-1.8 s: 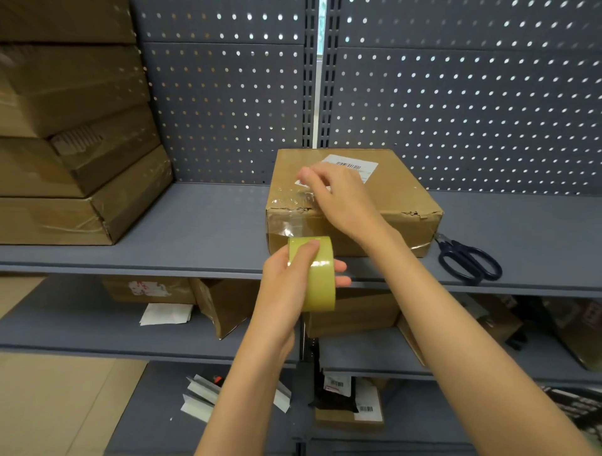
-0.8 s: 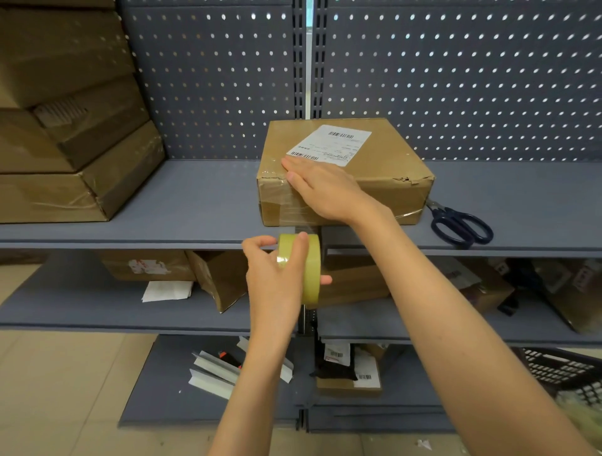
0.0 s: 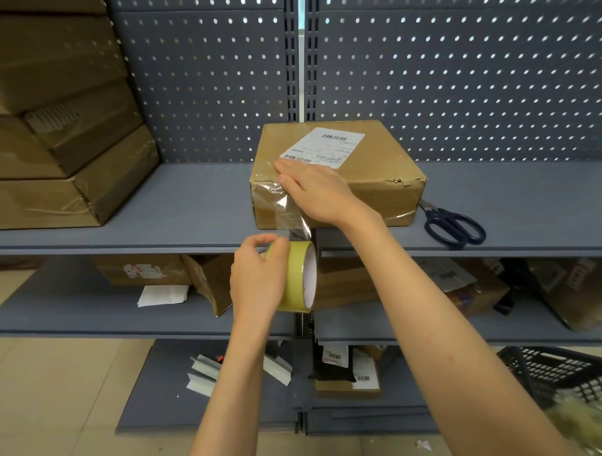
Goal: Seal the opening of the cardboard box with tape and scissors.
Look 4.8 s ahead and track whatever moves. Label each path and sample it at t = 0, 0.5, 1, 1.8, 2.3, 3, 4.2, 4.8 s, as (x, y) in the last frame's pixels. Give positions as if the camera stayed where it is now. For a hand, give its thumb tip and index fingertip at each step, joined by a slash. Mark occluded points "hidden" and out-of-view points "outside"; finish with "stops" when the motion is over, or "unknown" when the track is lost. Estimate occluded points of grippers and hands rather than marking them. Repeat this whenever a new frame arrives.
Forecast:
dark blue-handled scissors: (449, 224) (449, 224) (449, 224) (449, 224) (440, 221) (382, 192) (349, 248) (348, 246)
right hand: (285, 173)/(281, 170) (284, 172)/(275, 158) (284, 172)/(279, 168) (440, 168)/(433, 160) (444, 223)/(456, 224) (363, 218)/(387, 199) (341, 262)/(357, 248) (346, 258)/(356, 252)

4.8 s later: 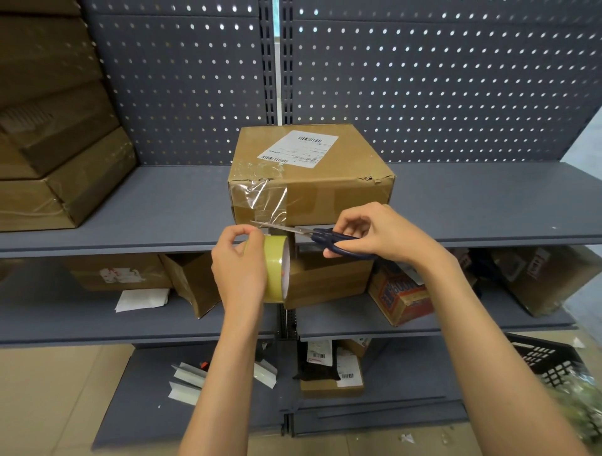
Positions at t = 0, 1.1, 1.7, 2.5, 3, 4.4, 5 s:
yellowish roll of clear tape: (273, 268) (283, 263) (315, 264) (352, 211) (207, 163) (167, 205) (167, 205)
dark blue-handled scissors: (322, 238) (380, 158) (410, 212) (401, 214) (434, 224) stops
left hand: (257, 228)/(262, 226) (259, 223)/(265, 226) (308, 229)/(316, 225) (372, 199)/(357, 190) (216, 167)/(205, 146) (248, 171)/(257, 154) (233, 172)/(241, 156)
right hand: (321, 251)/(331, 246) (379, 174)/(383, 169) (424, 215)/(432, 220) (427, 190)/(433, 191) (371, 148)/(374, 146) (244, 161)/(244, 170) (277, 165)/(279, 158)

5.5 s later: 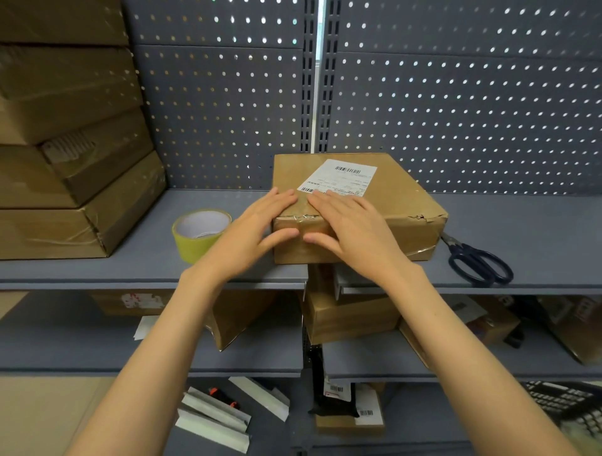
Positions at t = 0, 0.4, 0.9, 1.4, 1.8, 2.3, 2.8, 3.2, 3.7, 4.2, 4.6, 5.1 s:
left hand: (298, 230)/(298, 193) (296, 245)/(297, 193) (283, 236)/(274, 193) (293, 229)/(293, 195) (290, 232)/(287, 196) (349, 229)/(347, 198) (414, 229)/(417, 199) (411, 229)/(408, 205) (411, 228)/(409, 202) (415, 226)/(410, 201) (414, 227)/(412, 199) (426, 213)/(420, 202)
right hand: (304, 233)/(310, 195) (313, 254)/(306, 190) (307, 243)/(303, 190) (290, 217)/(285, 196) (325, 210)/(325, 188) (413, 205)/(412, 188) (433, 229)/(429, 203) (425, 228)/(423, 204) (422, 218)/(423, 207) (422, 222)/(427, 206) (430, 216)/(427, 204) (434, 220)/(428, 205)

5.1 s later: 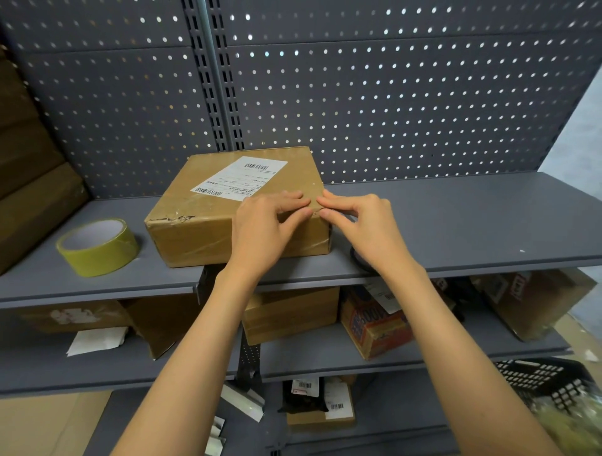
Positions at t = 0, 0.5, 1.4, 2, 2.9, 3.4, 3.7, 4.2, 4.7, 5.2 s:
yellowish roll of clear tape: (98, 246) (98, 246) (98, 246) (103, 244) (162, 190) (317, 215) (344, 226) (320, 241) (319, 245) (313, 234)
left hand: (310, 205)/(308, 194) (310, 206)/(308, 196) (80, 225)/(69, 231) (100, 253)/(86, 250) (174, 199)/(169, 196) (331, 203)/(325, 195) (370, 205)/(358, 201) (347, 223)/(340, 214) (338, 230)/(332, 224) (335, 225)/(327, 216)
right hand: (321, 211)/(319, 196) (319, 211)/(317, 194) (154, 212)/(166, 204) (127, 223)/(137, 216) (242, 199)/(249, 198) (347, 181)/(328, 155) (372, 205)/(359, 176) (343, 201)/(325, 190) (337, 205)/(326, 205) (317, 189)/(314, 194)

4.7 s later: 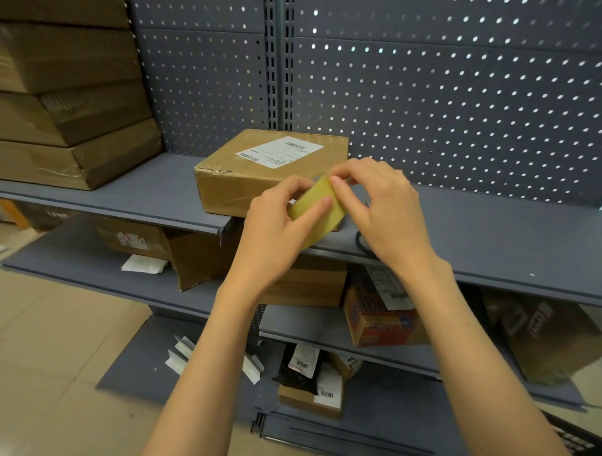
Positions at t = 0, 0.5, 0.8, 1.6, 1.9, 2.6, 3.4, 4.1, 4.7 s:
yellowish roll of clear tape: (317, 210) (315, 200) (310, 200) (302, 197) (304, 203) (288, 205) (290, 219) (302, 223) (307, 219)
left hand: (329, 194)/(329, 192) (329, 191)/(327, 185) (322, 186)/(318, 200) (313, 181)/(319, 182) (315, 188)/(320, 190) (301, 186)/(299, 184) (305, 206)/(306, 201) (315, 189)/(319, 203) (309, 186)/(323, 200)
right hand: (336, 176)/(330, 178) (327, 163)/(321, 165) (325, 159)/(324, 159) (317, 162)/(315, 162) (317, 162)/(312, 158) (314, 152)/(311, 149) (312, 154)/(311, 147) (309, 130)/(309, 132) (306, 143)/(309, 143)

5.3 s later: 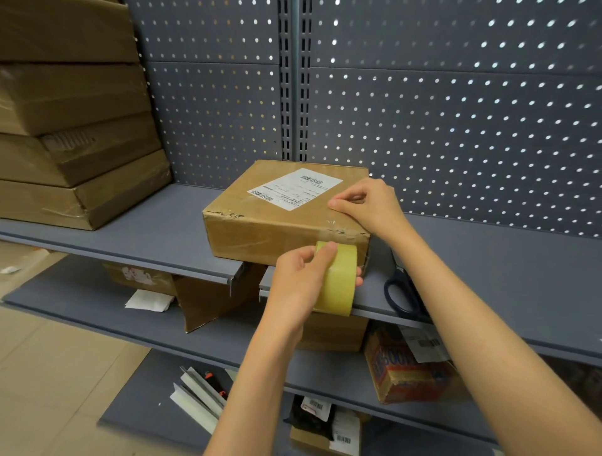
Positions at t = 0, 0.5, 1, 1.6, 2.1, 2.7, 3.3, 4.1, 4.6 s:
yellowish roll of clear tape: (335, 277) (334, 279) (333, 294) (328, 324) (321, 323) stops
dark blue-handled scissors: (403, 287) (403, 287) (403, 287) (403, 287) (403, 287) (403, 287) (403, 287) (413, 287) (398, 264)
left hand: (334, 242)/(349, 256) (337, 250)/(352, 264) (339, 258)/(353, 283) (333, 282)/(314, 263) (319, 269)/(319, 269) (317, 269)/(319, 267) (316, 272)/(314, 269) stops
right hand: (332, 200)/(330, 196) (322, 214)/(321, 200) (323, 216)/(323, 197) (324, 214)/(325, 195) (323, 213)/(324, 194) (323, 212)/(323, 194) (397, 229)/(391, 233) (411, 279)/(426, 278) (386, 272)/(400, 263)

